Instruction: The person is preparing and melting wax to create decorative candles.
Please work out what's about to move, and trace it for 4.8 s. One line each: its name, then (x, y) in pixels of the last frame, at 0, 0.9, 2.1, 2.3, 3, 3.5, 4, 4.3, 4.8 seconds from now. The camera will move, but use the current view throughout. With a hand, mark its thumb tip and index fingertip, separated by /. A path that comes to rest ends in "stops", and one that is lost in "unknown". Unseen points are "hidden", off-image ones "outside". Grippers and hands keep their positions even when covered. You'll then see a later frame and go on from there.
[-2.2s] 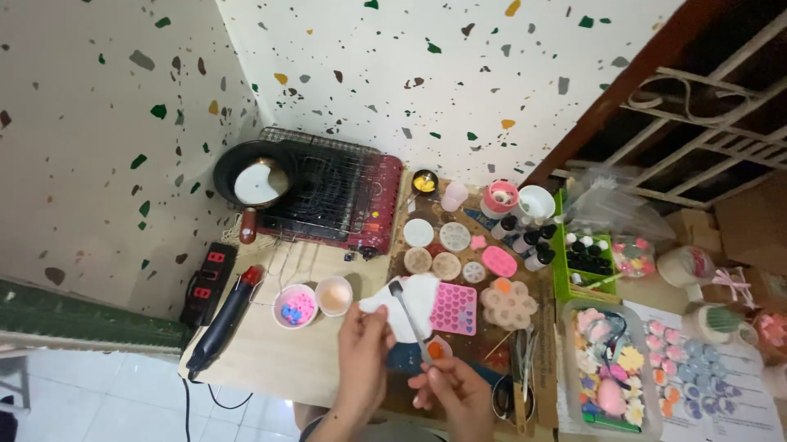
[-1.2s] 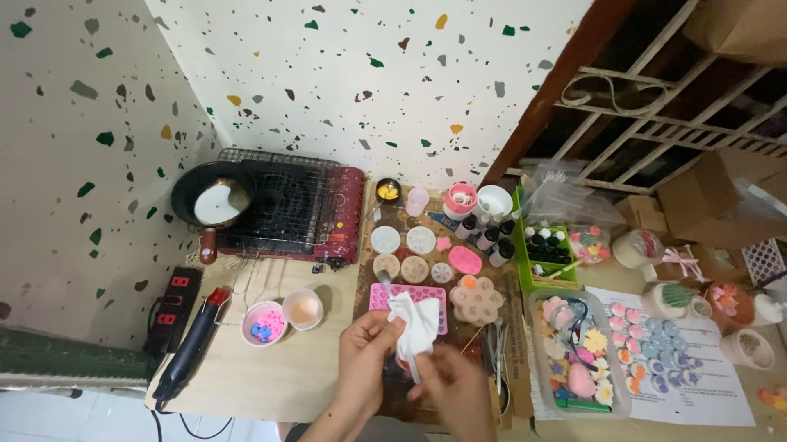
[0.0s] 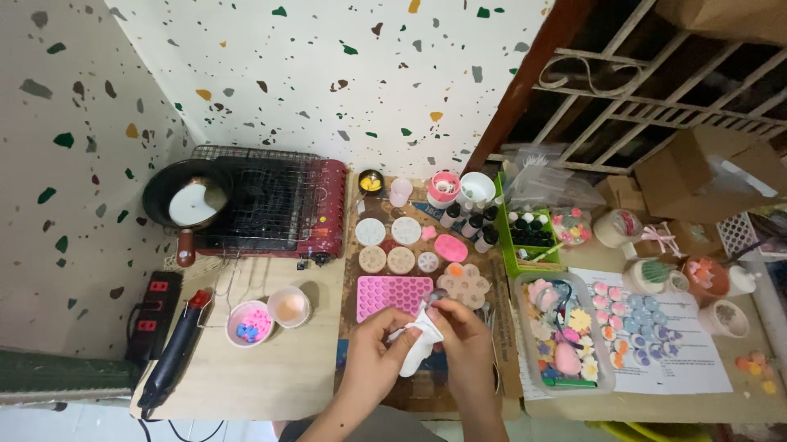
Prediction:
small metal spoon: (416, 314) (419, 331) (434, 289) (431, 302) (426, 328) (423, 326) (430, 334) (436, 323) (421, 344)
white paper tissue: (419, 340) (423, 362) (421, 340) (426, 335) (430, 364) (429, 363) (457, 334) (443, 355) (427, 375)
left hand: (418, 331)/(417, 329) (418, 353)/(415, 352) (417, 329)/(422, 326) (422, 329)/(425, 324) (415, 311)/(415, 309) (416, 310)/(415, 313) (427, 317)/(425, 320) (435, 326)/(432, 326) (425, 329)/(423, 331)
right hand: (434, 315)/(431, 306) (435, 323)/(430, 321) (427, 357)/(435, 328) (425, 347)/(438, 323) (433, 356)/(430, 358) (430, 356)/(434, 352) (458, 340)/(463, 327) (459, 353)/(448, 342) (430, 365)/(431, 355)

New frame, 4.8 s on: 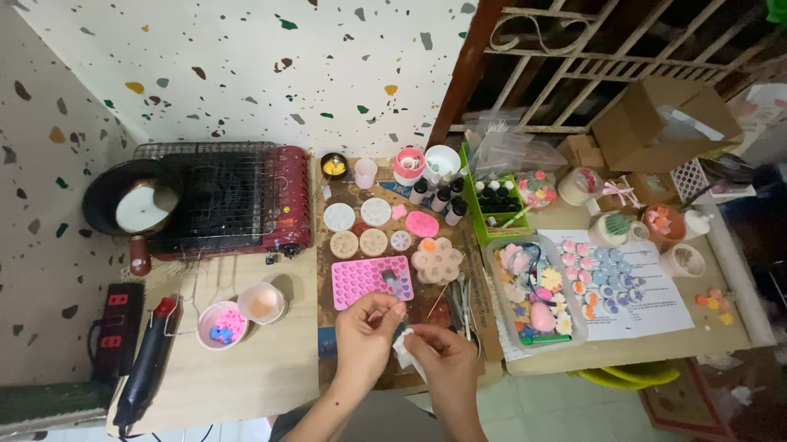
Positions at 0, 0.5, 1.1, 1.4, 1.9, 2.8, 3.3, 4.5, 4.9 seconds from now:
white paper tissue: (407, 351) (434, 348) (441, 335) hidden hidden hidden hidden hidden hidden
left hand: (399, 306)/(398, 309) (389, 293)/(391, 294) (374, 326)/(371, 323) (384, 346)/(372, 309) (389, 340)/(383, 318) (391, 342)/(381, 317) (390, 343)/(381, 316) (390, 346)/(382, 316) (382, 348)/(379, 316)
right hand: (409, 341)/(409, 331) (438, 338)/(434, 322) (430, 326)/(432, 322) (398, 336)/(407, 339) (392, 338)/(392, 333) (392, 337)/(392, 335) (391, 333)/(393, 331) (392, 333)/(392, 331) (393, 321)/(393, 315)

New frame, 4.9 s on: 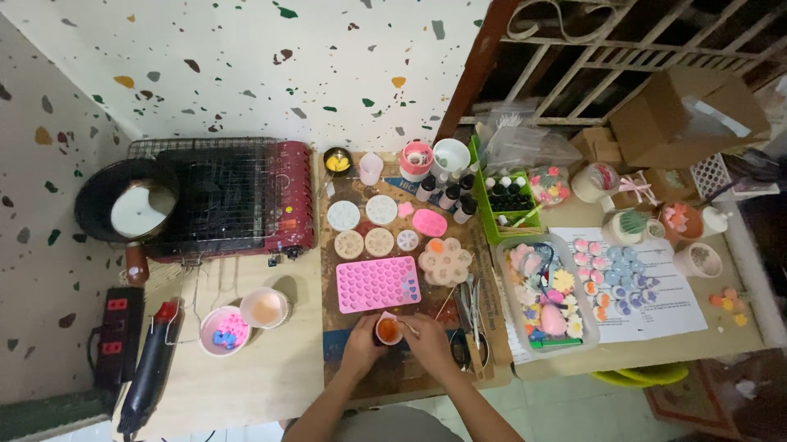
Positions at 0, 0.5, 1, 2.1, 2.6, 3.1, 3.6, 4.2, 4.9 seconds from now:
small metal spoon: (407, 325) (403, 327) (403, 327) (403, 327) (403, 327) (403, 327) (400, 328) (404, 334) (407, 352)
white paper tissue: hidden (431, 329) (443, 354) outside (410, 358) (290, 347) (308, 328) stops
left hand: (387, 348)/(384, 316) (333, 299)/(368, 293) (280, 339)/(403, 278) outside/(466, 325) (406, 332)/(410, 312) (283, 334)/(291, 347) (368, 355)/(361, 330) (397, 339)/(384, 317) (367, 291)/(388, 299)
right hand: (399, 323)/(399, 317) (435, 329)/(432, 310) (456, 346)/(477, 318) (385, 416)/(381, 401) (417, 351)/(417, 334) (406, 349)/(409, 318) (399, 339)/(394, 327) (414, 349)/(411, 337) (428, 393)/(422, 373)

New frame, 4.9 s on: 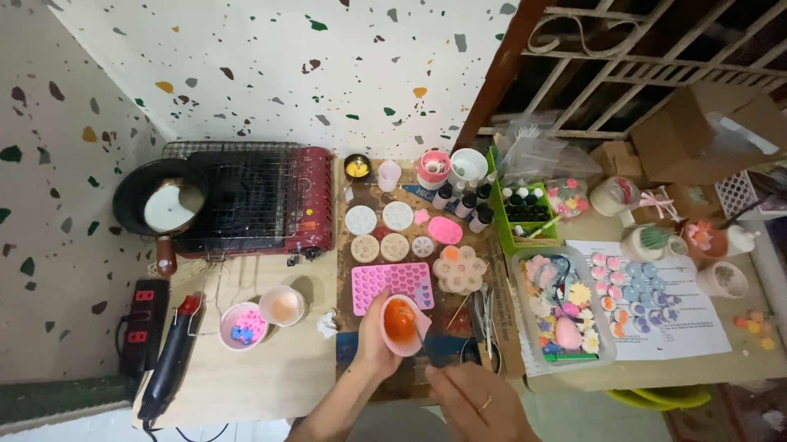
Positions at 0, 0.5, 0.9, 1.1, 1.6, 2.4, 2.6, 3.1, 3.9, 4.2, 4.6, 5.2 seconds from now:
small metal spoon: (422, 349) (417, 366) (423, 377) (421, 363) (430, 339) (431, 332) (424, 330) (424, 332) (420, 326) (411, 329) (430, 334) (421, 332)
pink spouted cup of orange wax: (403, 324) (406, 343) (403, 356) (408, 346) (409, 349) (411, 333) (411, 333) (408, 328) (406, 326) (403, 327) (406, 327) (404, 335)
left hand: (383, 291)/(403, 300) (391, 302)/(415, 319) (395, 307)/(419, 331) (395, 303)/(415, 323) (396, 304)/(420, 323) (395, 300)/(415, 313) (394, 299)/(417, 312) (392, 298)/(408, 317) (389, 294)/(405, 315) (388, 296)/(406, 316) (384, 294)/(414, 304) (387, 297)/(412, 309)
right hand: (440, 393)/(434, 372) (434, 405)/(422, 381) (452, 398)/(427, 385) (438, 398)/(426, 378) (444, 330)/(441, 330) (440, 352)/(436, 335) (426, 353)/(426, 340) (428, 339)/(429, 334) (426, 332)/(426, 330) (424, 340)/(422, 335) (438, 351)/(436, 341) (436, 363)/(427, 346)

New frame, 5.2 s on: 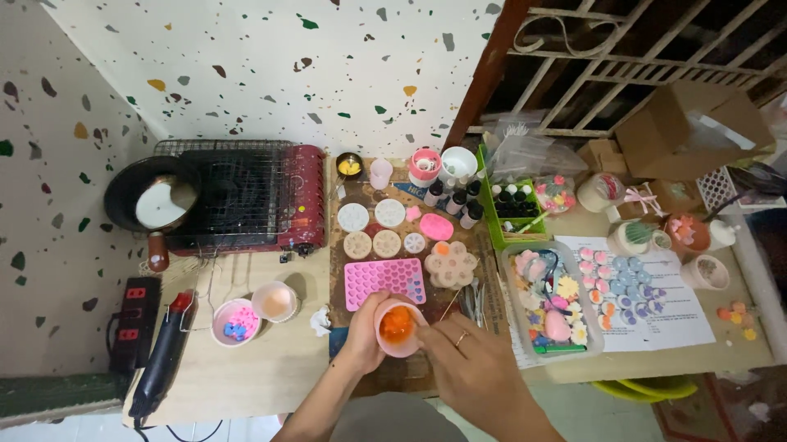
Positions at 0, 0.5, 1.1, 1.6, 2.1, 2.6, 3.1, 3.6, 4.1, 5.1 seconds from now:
small metal spoon: (416, 325) (408, 339) (408, 339) (408, 339) (408, 339) (408, 339) hidden hidden hidden hidden
pink spouted cup of orange wax: (398, 327) (397, 322) (390, 341) (397, 334) stops
black heat gun with red nozzle: (160, 357) (160, 357) (160, 357) (176, 348) (208, 427) (329, 362) (374, 355) (429, 349) (427, 341) (427, 339)
left hand: (382, 291)/(407, 303) (380, 296)/(403, 310) (243, 372)/(246, 375) (193, 390)/(164, 393) outside/(179, 429) (324, 402)/(319, 366) (367, 386)/(353, 355) (367, 418)/(378, 380) (346, 385)/(357, 370) (327, 354)/(334, 342)
right hand: (430, 351)/(421, 334) (397, 362)/(410, 294) (388, 354)/(397, 322) (426, 381)/(444, 359) (428, 344)/(429, 340) (436, 318)/(439, 318) (370, 389)/(385, 337) (411, 353)/(427, 341) (411, 346)/(435, 336) (407, 342)/(426, 340)

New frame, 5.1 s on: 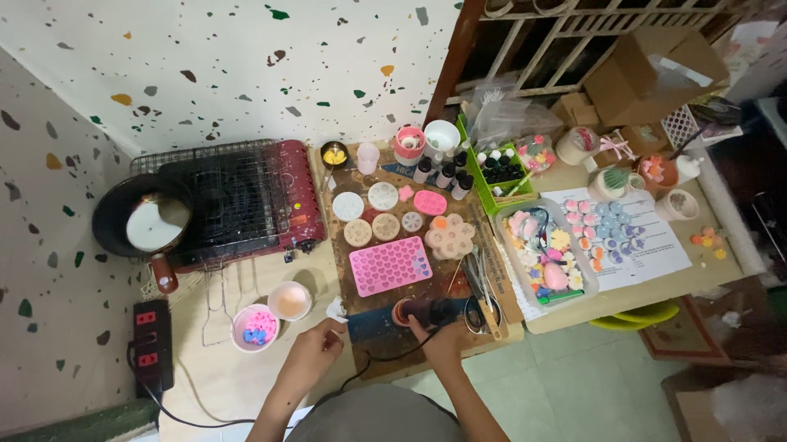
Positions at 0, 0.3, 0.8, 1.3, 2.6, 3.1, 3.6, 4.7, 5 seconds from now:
black heat gun with red nozzle: (435, 313) (432, 315) (427, 316) (420, 324) hidden hidden hidden (432, 326) (430, 325)
left hand: (337, 344)/(342, 331) (338, 344)/(341, 332) (341, 344)/(343, 332) (325, 354)/(325, 341) (291, 373)/(287, 361) (291, 380)/(287, 367) (309, 364)/(307, 350) (309, 354)/(310, 342) (309, 355)/(309, 343)

